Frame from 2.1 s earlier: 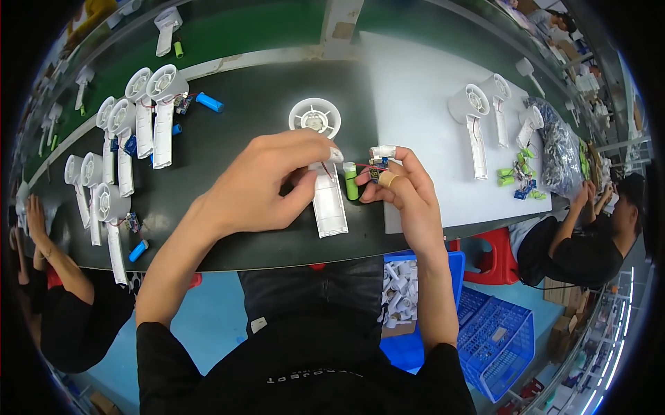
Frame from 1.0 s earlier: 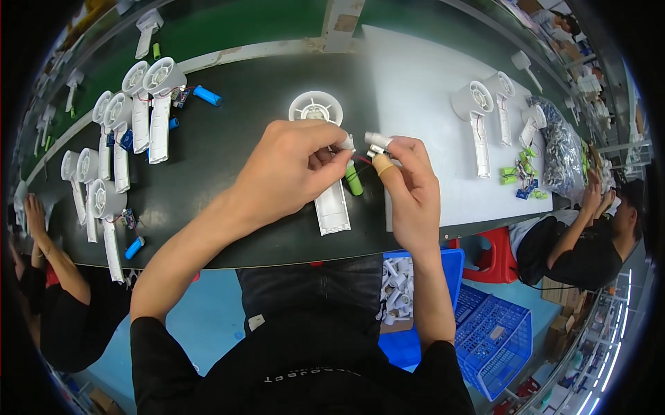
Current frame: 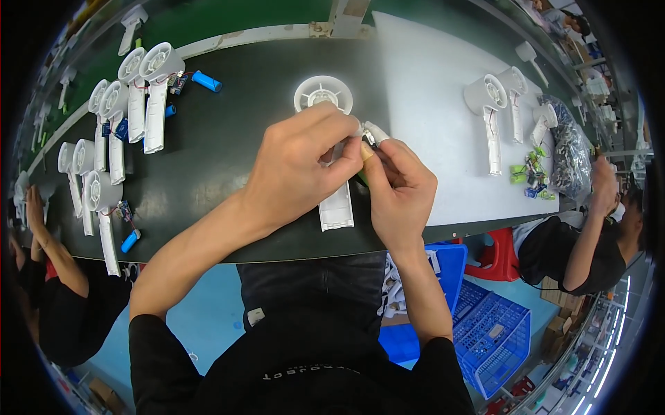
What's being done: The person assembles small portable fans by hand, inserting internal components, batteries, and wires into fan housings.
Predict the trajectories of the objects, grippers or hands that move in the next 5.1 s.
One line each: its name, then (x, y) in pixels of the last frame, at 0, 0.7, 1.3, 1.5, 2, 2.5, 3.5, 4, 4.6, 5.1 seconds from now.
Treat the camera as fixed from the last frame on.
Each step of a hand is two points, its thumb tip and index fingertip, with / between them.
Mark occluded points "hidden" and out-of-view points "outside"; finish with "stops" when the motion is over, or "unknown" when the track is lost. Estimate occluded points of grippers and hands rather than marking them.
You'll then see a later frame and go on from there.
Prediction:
white fan housing: (330, 156) (330, 157) (330, 160) (321, 157) (246, 18) (179, 5) stops
white fan housing: (489, 117) (489, 117) (489, 117) (489, 117) (489, 117) (466, 118) (311, 137) (323, 144) stops
green battery with circuit board: (364, 174) (370, 147) (369, 149) (366, 147) (263, 32) (194, 21) stops
green battery with circuit board: hidden hidden hidden hidden hidden hidden hidden (461, 179) (392, 149) (382, 183)
left hand: (352, 144)/(350, 136) (353, 143)/(350, 137) (353, 148)/(354, 142) (347, 145)/(349, 128) outside outside (293, 103)/(289, 60) (303, 166)/(306, 154) (330, 136)/(328, 108) (332, 148)/(329, 134)
right hand: (362, 150)/(366, 136) (366, 150)/(372, 135) (365, 152)/(371, 136) (360, 153)/(367, 134) (495, 143)/(502, 135) (467, 155)/(478, 140) (566, 166)/(566, 155) (464, 180)/(483, 139) (365, 146)/(364, 133) (354, 127)/(350, 141)

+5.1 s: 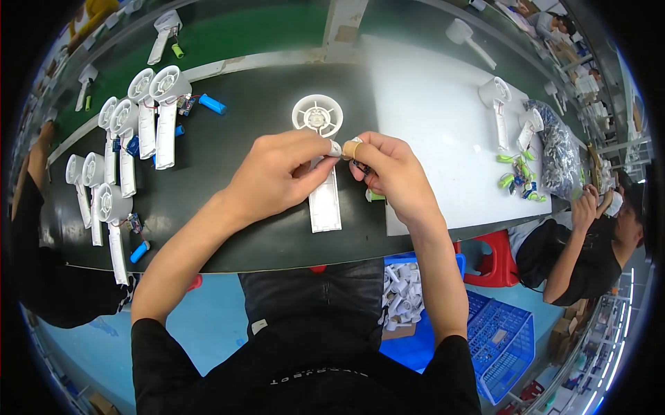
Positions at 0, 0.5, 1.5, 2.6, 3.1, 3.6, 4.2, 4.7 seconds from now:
white fan housing: (322, 163) (317, 167) (325, 168) (224, 24) (191, 27) stops
white fan housing: (499, 107) (499, 107) (499, 107) (502, 107) (436, 125) (318, 161) (333, 165) (331, 165)
green battery with circuit board: (374, 193) (354, 158) (366, 187) (235, 54) (203, 54) stops
green battery with circuit board: hidden hidden hidden hidden hidden (518, 187) (478, 200) (384, 174)
left hand: (328, 165)/(326, 152) (332, 158)/(328, 147) (339, 157)/(334, 150) (213, 12)/(211, 2) (346, 103)/(331, 75) (309, 148)/(325, 100) (307, 182)/(318, 162) (333, 170)/(333, 145)
right hand: (347, 145)/(344, 158) (352, 161)/(352, 143) (346, 161)/(352, 149) (492, 100)/(507, 97) (425, 141)/(458, 118) (525, 193)/(522, 177) (524, 177)/(517, 156) (358, 161)/(362, 158)

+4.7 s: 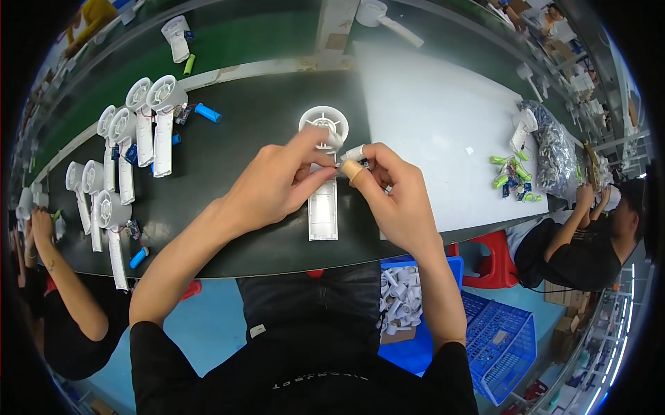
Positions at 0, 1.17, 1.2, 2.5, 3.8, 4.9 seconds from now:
white fan housing: (323, 171) (323, 177) (322, 177) (326, 179) (328, 183) (141, 68)
white fan housing: (384, 21) (384, 21) (384, 21) (384, 21) hidden (271, 24)
green battery with circuit board: (376, 178) (348, 203) (347, 203) (347, 193) (354, 171) (165, 69)
left hand: (326, 176)/(325, 152) (339, 163)/(333, 153) (339, 163)/(333, 154) (338, 164)/(333, 155) (341, 167)/(335, 159) (259, 3)/outside
right hand: (350, 167)/(354, 163) (348, 167)/(350, 151) (348, 167)/(350, 152) (350, 168)/(356, 159) (350, 170)/(356, 158) (499, 187)/(498, 185)

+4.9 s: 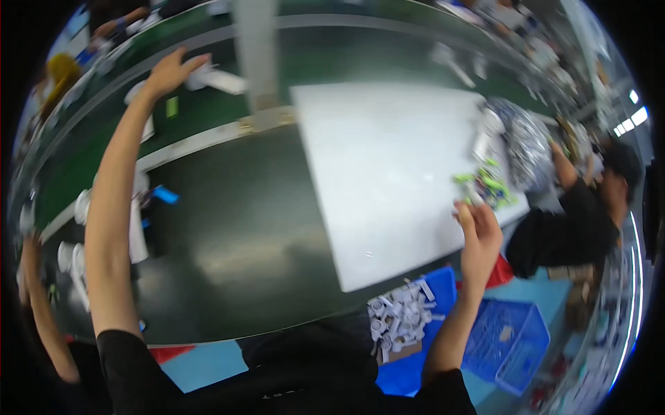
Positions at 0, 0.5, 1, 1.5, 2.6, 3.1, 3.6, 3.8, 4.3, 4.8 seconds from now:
white fan housing: (215, 79) (163, 172) (263, 242) (264, 244) (269, 243) (267, 243) (272, 244) (272, 245) (275, 246) (281, 238)
green battery with circuit board: hidden (492, 181) (467, 184) (391, 270) (298, 221) (318, 249) (319, 253) (316, 253) (318, 256) (301, 216)
left hand: (200, 59)/(185, 47) (157, 149)/(156, 102) (237, 218)/(236, 183) (275, 248)/(269, 239) (272, 233)/(268, 224) (275, 231)/(269, 226) (277, 231)/(271, 226) (276, 231)/(269, 226) (276, 233)/(270, 226) (263, 225)/(248, 174)
right hand: (466, 209)/(466, 205) (491, 182)/(494, 178) (486, 185)/(490, 176) (425, 211)/(426, 180) (294, 227)/(296, 203) (286, 228)/(292, 217) (286, 230)/(292, 222) (287, 231)/(290, 224) (289, 233)/(290, 226) (295, 226)/(299, 213)

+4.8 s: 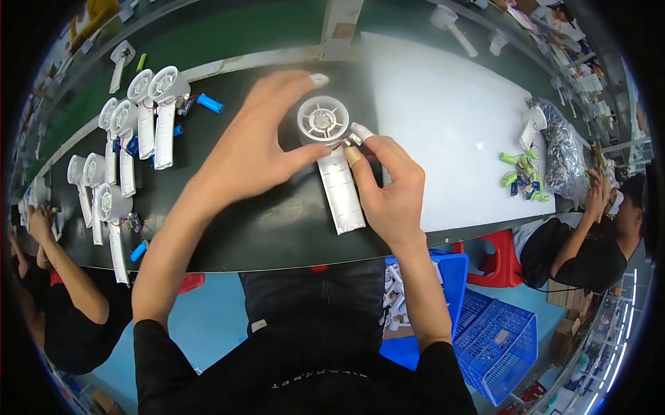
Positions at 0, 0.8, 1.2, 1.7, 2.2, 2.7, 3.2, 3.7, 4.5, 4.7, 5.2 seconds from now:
white fan housing: (334, 164) (220, 23) (124, 55) stops
white fan housing: (451, 27) (439, 24) (435, 102) (316, 158) (319, 170) (319, 170) (316, 165) (316, 166) (321, 166) (325, 168) (329, 168)
green battery with circuit board: (359, 145) (129, 73) stops
green battery with circuit board: hidden hidden hidden (522, 164) (448, 162) (384, 176) (380, 215) (356, 206) (356, 161) stops
left hand: (320, 144)/(318, 88) (215, 11)/outside (360, 84)/(338, 48) (323, 145)/(317, 93) (365, 143)/(392, 121) (366, 187)/(375, 161) (326, 171)/(323, 159) (330, 162)/(329, 150) (339, 158)/(335, 152) (340, 158)/(336, 151) (342, 158)/(341, 151)
right hand: (351, 154)/(359, 142) (451, 45)/(449, 55) (422, 149)/(442, 120) (534, 165)/(537, 162) (527, 168)/(535, 131) (389, 194)/(385, 168) (375, 170)/(381, 141) (346, 163)/(350, 151) (346, 162)/(354, 152) stops

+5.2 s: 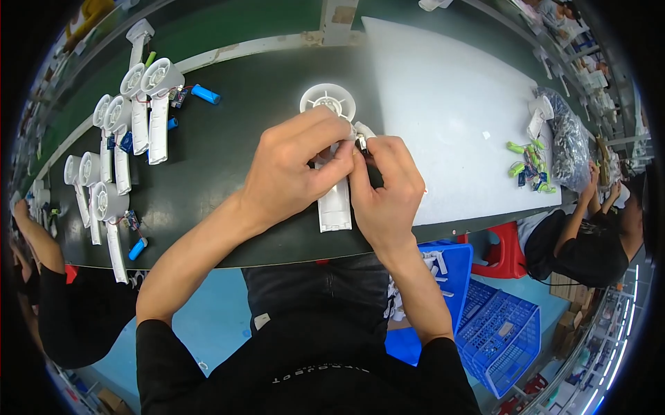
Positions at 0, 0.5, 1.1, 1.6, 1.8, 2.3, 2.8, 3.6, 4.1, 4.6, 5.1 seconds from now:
white fan housing: (331, 158) (333, 161) (294, 104) outside outside stops
white fan housing: (434, 3) (434, 3) (434, 3) (434, 3) (434, 3) outside (355, 147) (324, 151) stops
green battery with circuit board: (364, 149) (361, 152) (358, 176) (223, 15) stops
green battery with circuit board: hidden hidden hidden hidden hidden hidden hidden (542, 150) (409, 198) (368, 165) (386, 209)
left hand: (346, 146)/(344, 139) (345, 149)/(343, 141) (298, 97)/(293, 57) outside outside (293, 60)/(287, 61) (354, 117)/(339, 62) (273, 96)/(273, 84) (405, 148)/(446, 122) (350, 136)/(373, 106) (322, 160)/(332, 144)
right hand: (352, 151)/(362, 140) (353, 155)/(359, 142) (404, 49)/(403, 47) outside/(391, 3) outside outside (361, 189)/(351, 174) (549, 145)/(552, 143) (492, 157)/(487, 107) (398, 153)/(407, 117) (369, 157)/(366, 145)

